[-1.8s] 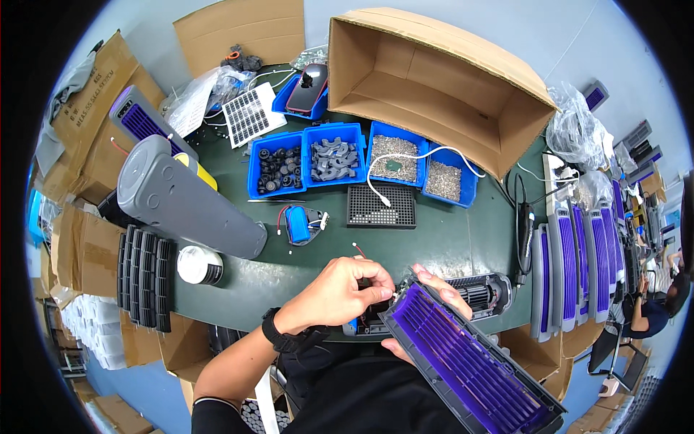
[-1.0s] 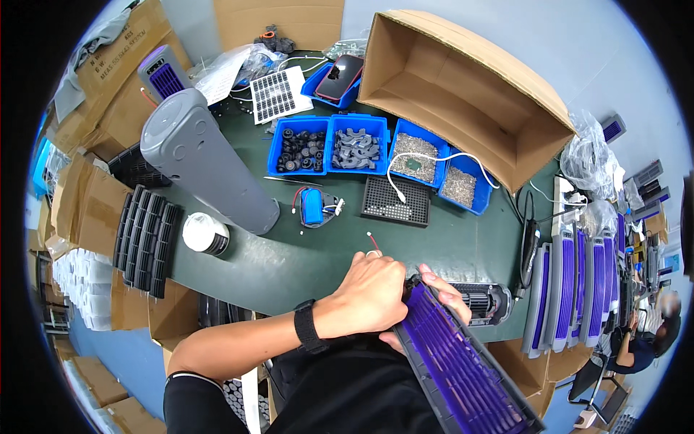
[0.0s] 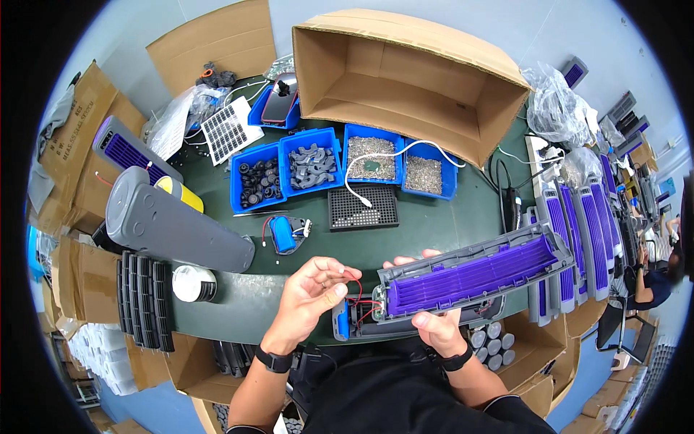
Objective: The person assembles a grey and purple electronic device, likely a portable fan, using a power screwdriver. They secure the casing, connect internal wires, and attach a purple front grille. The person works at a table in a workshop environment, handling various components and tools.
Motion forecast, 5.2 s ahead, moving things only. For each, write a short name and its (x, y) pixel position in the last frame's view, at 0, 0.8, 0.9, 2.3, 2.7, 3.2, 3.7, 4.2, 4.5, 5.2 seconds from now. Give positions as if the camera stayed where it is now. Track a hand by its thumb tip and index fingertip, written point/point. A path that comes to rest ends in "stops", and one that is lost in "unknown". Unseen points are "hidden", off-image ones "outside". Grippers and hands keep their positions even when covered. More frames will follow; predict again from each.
grey front panel with purple grille: (472, 277) (471, 276) (471, 276) (478, 293) (483, 295) (468, 317) (273, 201) (414, 303) (422, 294) (414, 278)
grey tower fan body: (396, 324) (396, 324) (396, 324) hidden hidden hidden (391, 256) stops
white charging cable: (387, 154) (387, 154) (387, 154) (387, 154) (387, 154) (387, 154) (387, 154) (387, 154) (392, 154) (472, 213)
left hand: (344, 284)/(344, 273) (356, 288)/(358, 288) (357, 289)/(360, 289) (369, 297)/(368, 296) (370, 302)/(370, 301) (421, 346)/(430, 317) (326, 282)/(312, 256) (401, 317)/(409, 294) (416, 307)/(424, 282) (405, 298)/(407, 263)
right hand: (410, 318)/(425, 249) (414, 321)/(421, 250) (415, 322)/(421, 250) (412, 344)/(422, 261) (401, 351)/(418, 273) (414, 329)/(413, 284) (410, 266)/(396, 233) (493, 239)/(486, 216) (368, 212)/(367, 209) (479, 276)/(495, 242)

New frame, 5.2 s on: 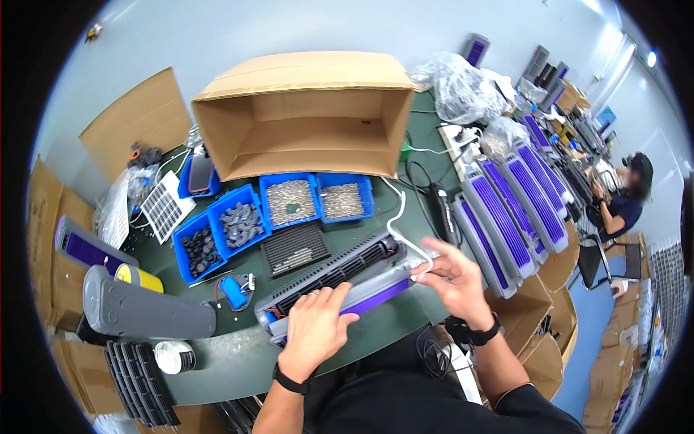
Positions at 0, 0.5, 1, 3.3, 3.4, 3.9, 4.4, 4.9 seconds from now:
grey front panel with purple grille: (358, 298) (354, 303) (359, 301) (364, 301) (365, 299) (362, 328) stops
white charging cable: (393, 222) (385, 220) (394, 223) (392, 224) (386, 218) (304, 195) stops
left hand: (356, 318)/(346, 287) (356, 319)/(347, 293) (357, 316)/(349, 293) (359, 315)/(353, 292) (359, 315)/(353, 293) (361, 342)/(353, 313) (362, 341)/(357, 318) (363, 340)/(360, 319)
right hand: (417, 277)/(422, 241) (412, 270)/(413, 265) (415, 274)/(418, 270) (416, 279)/(415, 277) (408, 268)/(407, 262) (413, 305)/(408, 292) (411, 318)/(399, 308) (417, 316)/(404, 307)

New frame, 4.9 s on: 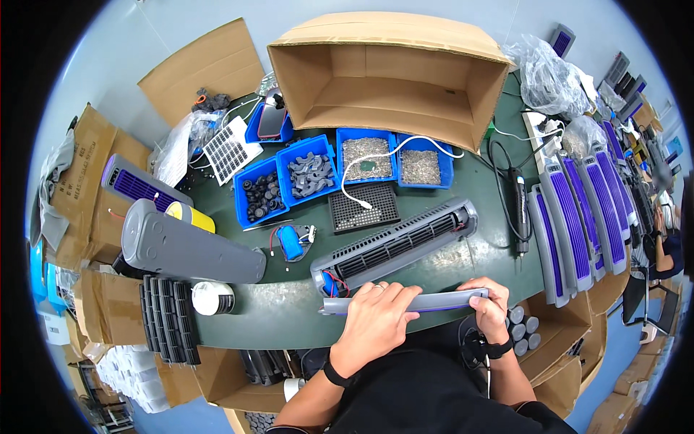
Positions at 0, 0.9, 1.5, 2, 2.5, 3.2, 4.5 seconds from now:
grey front panel with purple grille: (421, 303) (423, 302) (424, 301) (425, 296) (486, 259) (650, 149) (380, 88)
grey tower fan body: (396, 246) (396, 246) (396, 246) (396, 246) (396, 246) (505, 218) (397, 319)
left hand: (414, 315)/(418, 293) (416, 314)/(419, 292) (416, 313)/(419, 292) (419, 312)/(419, 288) (446, 296)/(449, 250) (503, 273)/(498, 181) (364, 266)/(267, 151)
right hand: (473, 303)/(462, 290) (473, 300)/(463, 292) (473, 298)/(465, 290) (477, 293)/(469, 282) (408, 334)/(405, 300) (646, 173)/(632, 155) (345, 200)/(324, 177)

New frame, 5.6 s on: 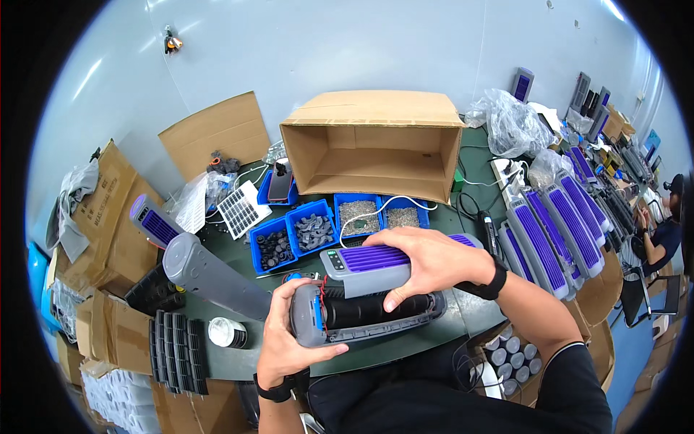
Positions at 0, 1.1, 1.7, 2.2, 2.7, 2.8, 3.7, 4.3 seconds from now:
grey front panel with purple grille: (390, 261) (355, 304) hidden hidden hidden hidden hidden hidden
grey tower fan body: (369, 311) (340, 324) (362, 349) (384, 333) (395, 298) stops
left hand: (350, 350)/(307, 280) (342, 322)/(312, 281) (320, 351)/(297, 293) (295, 327)/(291, 304) (327, 288)/(325, 294) (330, 288)/(324, 301) (351, 253)/(345, 253) (365, 231)/(364, 228)
right hand: (389, 313)/(371, 245) (379, 355)/(354, 268) (441, 379)/(409, 340) (442, 366)/(444, 308) (442, 293)/(436, 273) (436, 274)/(437, 269) (478, 278)/(470, 275) (468, 288)/(466, 284)

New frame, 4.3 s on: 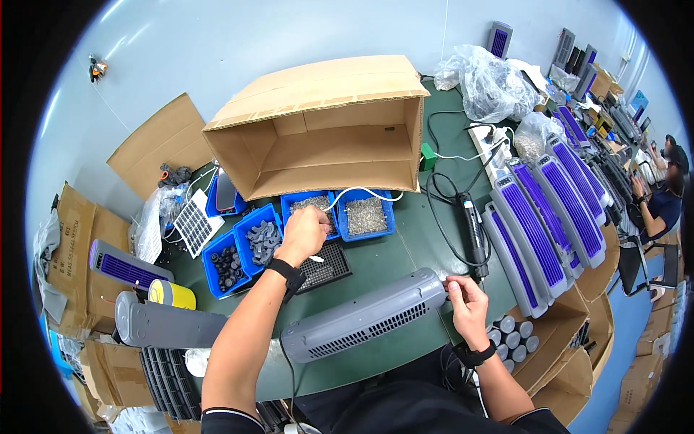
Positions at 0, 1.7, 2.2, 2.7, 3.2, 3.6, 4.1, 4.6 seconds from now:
left hand: (326, 228)/(325, 224) (387, 357)/(392, 349) (374, 362)/(379, 355) (373, 371)/(366, 348) (360, 372)/(352, 361) (351, 377)/(342, 369) (349, 374)/(341, 367) (318, 374)/(312, 368)
right hand: (450, 285)/(448, 280) (436, 311)/(435, 305) (427, 313)/(434, 311) (379, 370)/(376, 367) (380, 337)/(381, 337) (382, 336)/(382, 336) (364, 366)/(364, 362) (334, 369)/(333, 365)

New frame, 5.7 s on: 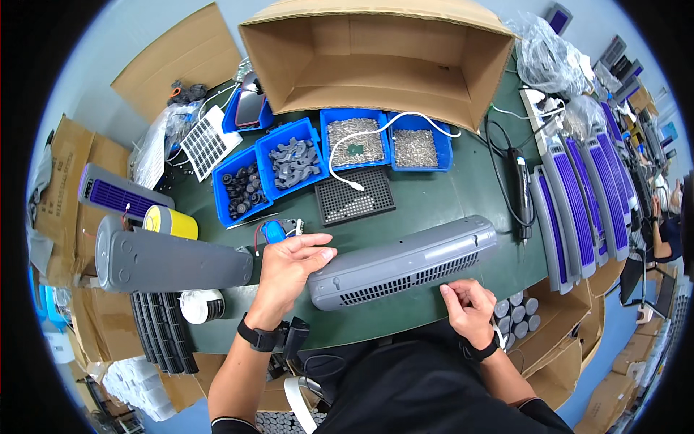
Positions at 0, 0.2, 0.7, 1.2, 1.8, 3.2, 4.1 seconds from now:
black electric screwdriver: (522, 193) (522, 193) (522, 193) (522, 193) (522, 193) (522, 193) (577, 214)
left hand: (330, 253)/(327, 238) (329, 255)/(328, 242) (324, 256)/(323, 243) (370, 237)/(365, 219) (390, 239)/(383, 217) (345, 146)/(349, 135) (455, 218)/(444, 200)
right hand: (444, 287)/(452, 290) (442, 287)/(450, 291) (440, 288)/(449, 291) (437, 290)/(447, 293) (434, 291)/(445, 293) (507, 229)/(524, 200) (542, 255)/(539, 195)

